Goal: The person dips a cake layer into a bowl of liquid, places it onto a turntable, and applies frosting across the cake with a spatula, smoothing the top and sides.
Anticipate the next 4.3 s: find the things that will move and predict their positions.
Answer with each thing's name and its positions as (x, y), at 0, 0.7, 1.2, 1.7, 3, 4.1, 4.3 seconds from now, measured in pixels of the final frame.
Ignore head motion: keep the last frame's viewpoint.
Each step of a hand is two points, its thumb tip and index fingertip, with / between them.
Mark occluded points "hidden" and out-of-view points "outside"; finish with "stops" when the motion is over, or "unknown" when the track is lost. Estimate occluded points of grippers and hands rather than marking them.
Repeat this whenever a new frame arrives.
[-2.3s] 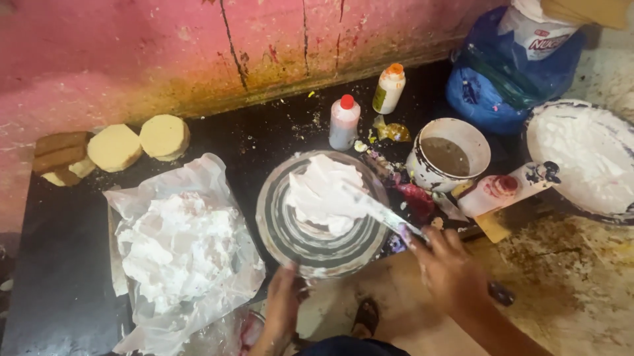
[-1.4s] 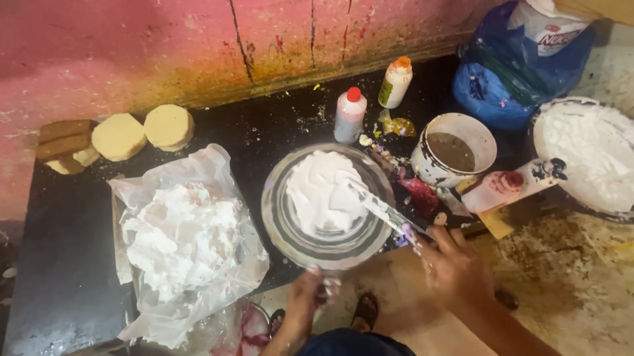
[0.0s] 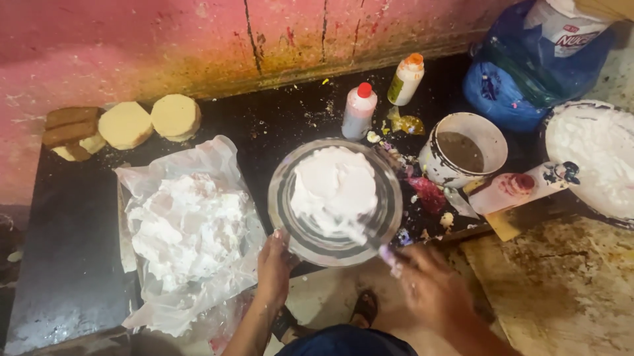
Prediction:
long icing spatula with dark and yellow handle: (394, 256) (394, 248) (421, 225) (424, 240) (369, 134) (378, 131) (362, 131)
small round frosted cake: (333, 189) (340, 191) (345, 191) (351, 188) (348, 183) stops
left hand: (277, 234)/(289, 233) (290, 239)/(303, 252) (344, 272)/(352, 277) (323, 258)/(331, 269) (316, 240)/(326, 235) stops
right hand: (410, 275)/(400, 261) (410, 263)/(400, 248) (415, 244)/(407, 228) (418, 253)/(414, 239) (380, 161)/(347, 162) (381, 151)/(347, 154) (361, 149)/(332, 152)

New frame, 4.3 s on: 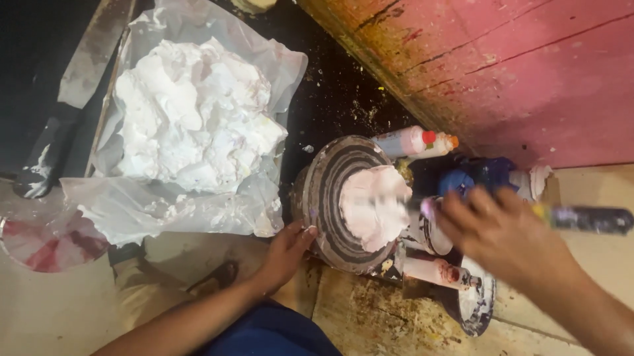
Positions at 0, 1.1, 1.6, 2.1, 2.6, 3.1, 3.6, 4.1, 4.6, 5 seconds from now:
long icing spatula with dark and yellow handle: (485, 211) (465, 210) (466, 206) (467, 227) (465, 193) (469, 219) (464, 202) (465, 194) (469, 215) (474, 176)
small round frosted cake: (374, 206) (374, 202) (372, 202) (373, 199) (374, 198) (375, 196) (372, 193) (373, 193) (374, 191) (379, 199)
left hand: (313, 230)/(316, 227) (319, 242)/(324, 235) (314, 230)/(314, 222) (315, 228)/(309, 216) (322, 232)/(321, 226) (316, 223)/(314, 216) (318, 228)/(318, 221) (316, 226)/(317, 222) (324, 237)/(329, 230) (332, 247)/(339, 240)
right hand: (468, 219)/(433, 195) (449, 225)/(422, 207) (452, 224)/(429, 205) (444, 225)/(416, 212) (455, 209)/(433, 200) (446, 238)/(435, 216) (450, 216)/(429, 200) (450, 209)/(427, 190) (446, 227)/(419, 200) (451, 186)/(424, 169)

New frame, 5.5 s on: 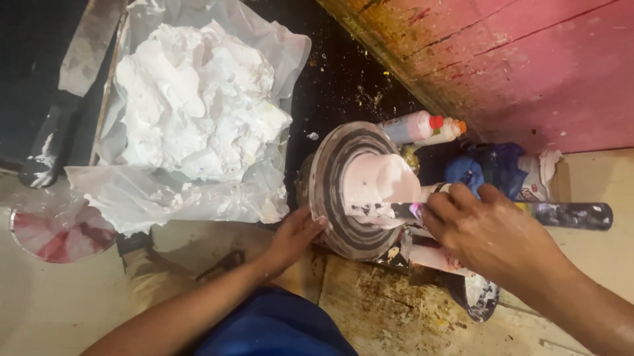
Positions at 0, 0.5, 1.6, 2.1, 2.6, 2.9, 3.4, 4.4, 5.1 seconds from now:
long icing spatula with dark and yellow handle: (475, 213) (477, 219) (478, 220) (481, 187) (482, 188) (481, 223) (478, 200) (324, 189) (162, 153)
round metal cake turntable: (357, 191) (358, 195) (360, 194) (363, 192) (361, 194) (360, 196) (358, 191) (431, 224) (431, 224)
small round frosted cake: (380, 189) (381, 192) (382, 191) (385, 192) (385, 193) (385, 194) (383, 190) (459, 220) (459, 220)
left hand: (322, 215)/(327, 205) (328, 234)/(332, 231) (323, 224)/(316, 212) (331, 236)/(331, 231) (329, 233)/(325, 221) (322, 223)/(316, 213) (325, 221)/(322, 211) (279, 262)/(280, 242) (142, 250)/(137, 215)
right hand: (451, 241)/(438, 210) (457, 220)/(424, 206) (454, 230)/(434, 210) (462, 206)/(437, 191) (458, 205)/(435, 187) (459, 223)/(427, 208) (453, 220)/(430, 196) (331, 202)/(324, 197) (277, 142)/(279, 128)

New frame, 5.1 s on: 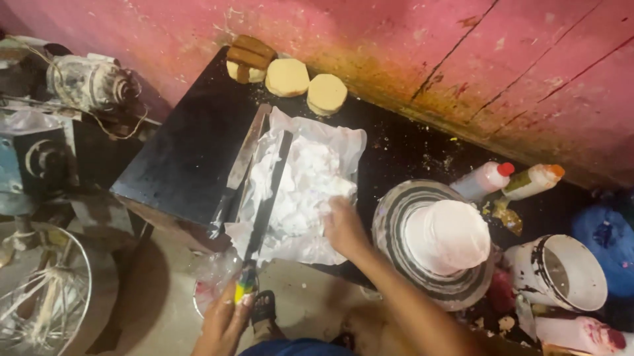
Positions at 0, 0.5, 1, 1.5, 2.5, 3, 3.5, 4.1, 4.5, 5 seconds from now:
long icing spatula with dark and yellow handle: (258, 232) (337, 236) (350, 252) (540, 282) (502, 219) (502, 223) (506, 248) (498, 212) (499, 212) (492, 193)
round metal cake turntable: (433, 245) (433, 245) (433, 245) (402, 240) (386, 241) (387, 245) (386, 244) (387, 241) (383, 239) (388, 243)
small round frosted cake: (447, 236) (447, 236) (447, 236) (414, 231) (400, 234) (399, 239) (396, 236) (399, 234) (396, 232) (400, 237)
left hand: (246, 301)/(244, 277) (318, 317)/(310, 273) (317, 299)/(322, 287) (379, 284)/(388, 286) (403, 297)/(406, 298) (396, 287)/(398, 292) (382, 269)/(382, 266) (391, 279)/(393, 282) (388, 276)/(389, 281) (404, 305)/(407, 304)
right hand: (332, 214)/(332, 203) (337, 247)/(336, 233) (353, 253)/(350, 232) (519, 304)/(504, 275) (480, 238)/(446, 230) (476, 241)/(461, 232) (478, 262)/(454, 250) (477, 240)/(449, 228) (479, 239)/(450, 227) (466, 213)/(453, 206)

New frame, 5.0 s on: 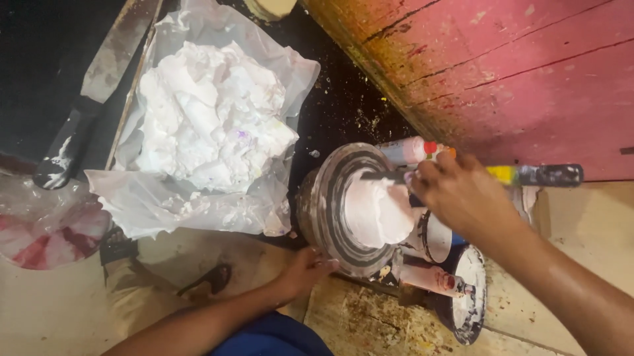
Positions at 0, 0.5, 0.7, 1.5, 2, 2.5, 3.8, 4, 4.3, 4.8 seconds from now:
long icing spatula with dark and yellow handle: (468, 176) (468, 222) (466, 194) (470, 223) (462, 189) (461, 187) (353, 263) (315, 220) (269, 189) (395, 279)
round metal cake turntable: (357, 210) (355, 203) (358, 205) (358, 203) (351, 194) (353, 199) (354, 203) (364, 198) (364, 198) (356, 214)
small round frosted cake: (378, 209) (376, 199) (379, 203) (381, 200) (373, 193) (375, 196) (374, 199) (383, 193) (383, 193) (375, 210)
left hand: (335, 260)/(333, 257) (317, 222)/(309, 210) (326, 245)/(318, 230) (323, 231)/(322, 226) (311, 216)/(308, 207) (316, 228)/(320, 221) (307, 246)/(307, 244) (294, 247)/(299, 236) (267, 235)/(272, 226) (299, 228)/(291, 240)
right hand: (436, 190)/(422, 179) (437, 238)/(415, 220) (441, 214)/(417, 199) (437, 232)/(423, 220) (424, 206)/(412, 193) (430, 202)/(418, 190) (360, 266)/(357, 248) (292, 211)/(280, 185) (259, 184)/(255, 180) (386, 288)/(390, 275)

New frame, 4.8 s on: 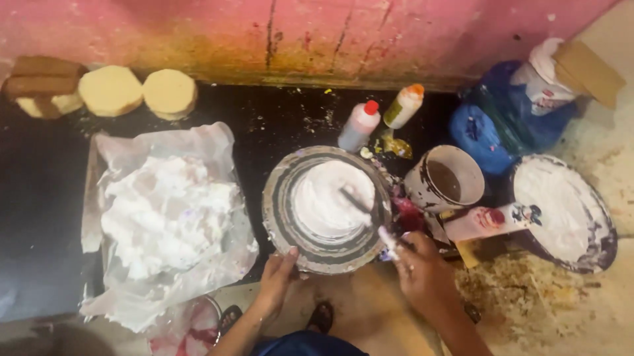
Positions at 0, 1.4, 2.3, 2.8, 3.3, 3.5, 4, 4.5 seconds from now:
long icing spatula with dark and yellow handle: (398, 247) (395, 264) (369, 267) (380, 261) (413, 253) (392, 256) (384, 261) (383, 260)
left hand: (293, 249)/(297, 262) (273, 246)/(282, 259) (290, 263)/(296, 274) (295, 263)/(303, 270) (257, 217)/(266, 229) (294, 259)/(299, 268) (275, 246)/(282, 252) (274, 238)/(274, 237)
right hand: (394, 261)/(391, 245) (393, 275)/(388, 264) (378, 284)/(370, 265) (383, 280)/(377, 263) (404, 271)/(399, 255) (401, 278)/(396, 261) (389, 281)/(383, 265) (383, 282)/(378, 265)

